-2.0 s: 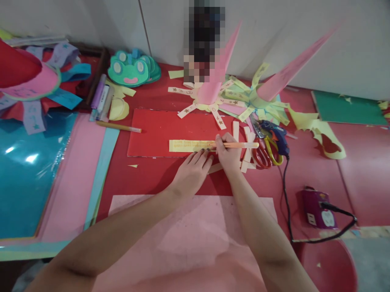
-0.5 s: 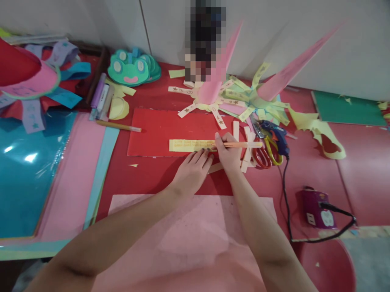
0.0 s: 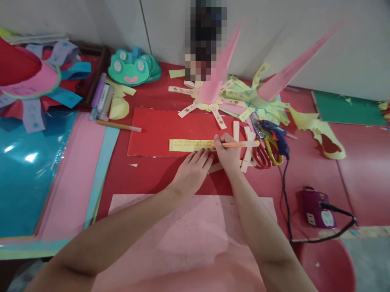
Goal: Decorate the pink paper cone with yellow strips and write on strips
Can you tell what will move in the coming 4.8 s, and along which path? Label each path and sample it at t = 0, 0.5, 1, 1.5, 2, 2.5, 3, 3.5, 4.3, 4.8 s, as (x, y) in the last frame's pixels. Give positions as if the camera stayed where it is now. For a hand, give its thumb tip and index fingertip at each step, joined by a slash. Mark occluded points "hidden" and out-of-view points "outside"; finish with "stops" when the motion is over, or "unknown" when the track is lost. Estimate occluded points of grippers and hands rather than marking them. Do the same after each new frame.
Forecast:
orange pen: (236, 144) (236, 145) (237, 145) (237, 144) (240, 144) (239, 144) (238, 144) (240, 143) (236, 147) (231, 154)
right hand: (215, 136)/(221, 148) (216, 135)/(222, 147) (217, 135)/(222, 147) (217, 136)/(222, 148) (221, 135)/(225, 147) (219, 136)/(223, 148) (220, 136)/(225, 148) (220, 136)/(226, 148) (223, 132)/(222, 132) (223, 137)/(218, 133)

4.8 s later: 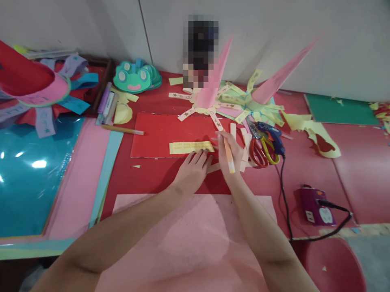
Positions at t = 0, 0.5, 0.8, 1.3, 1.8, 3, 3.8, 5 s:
orange pen: (229, 153) (224, 154) (234, 149) (241, 147) hidden (228, 150) (224, 145) (220, 146)
wide yellow paper strip with writing: (191, 148) (192, 147) (206, 143) (215, 143) hidden (215, 143) stops
left hand: (204, 166)/(210, 156) (204, 167)/(210, 156) (204, 166)/(210, 155) (205, 167)/(210, 154) (202, 168)/(207, 155) (208, 170)/(205, 156) (206, 167)/(202, 156) (202, 167)/(202, 157)
right hand: (220, 137)/(215, 134) (216, 140)/(213, 134) (231, 137)/(224, 129) (236, 136)/(231, 129) unknown

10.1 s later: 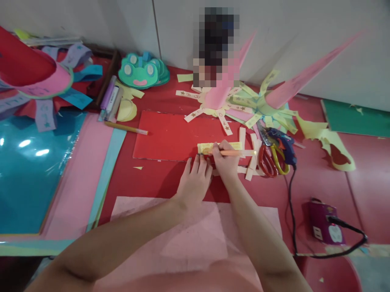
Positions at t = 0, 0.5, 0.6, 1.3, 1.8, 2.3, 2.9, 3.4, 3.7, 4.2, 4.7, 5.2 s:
orange pen: (232, 152) (233, 152) (233, 152) (234, 152) (235, 152) (240, 149) (241, 151) (240, 150) (237, 151) (237, 149) (234, 150) (234, 150)
right hand: (215, 143)/(220, 155) (217, 142)/(220, 153) (216, 142)/(221, 154) (217, 142)/(222, 154) (217, 143)/(222, 154) (220, 140)/(225, 152) (222, 139)/(226, 151) (221, 140)/(224, 152) (217, 140)/(220, 152) stops

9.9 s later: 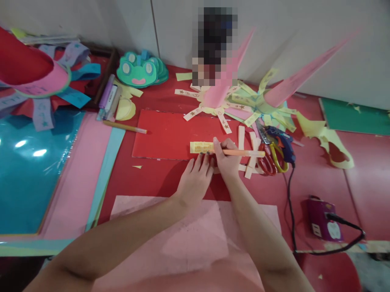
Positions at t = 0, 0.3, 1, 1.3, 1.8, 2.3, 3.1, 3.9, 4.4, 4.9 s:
right hand: (214, 139)/(221, 153) (215, 140)/(221, 152) (214, 141)/(220, 153) (215, 141)/(221, 152) (216, 141)/(222, 153) (217, 142)/(222, 152) (218, 142)/(223, 153) (226, 139)/(227, 151) (226, 136)/(223, 147) (229, 138)/(220, 148)

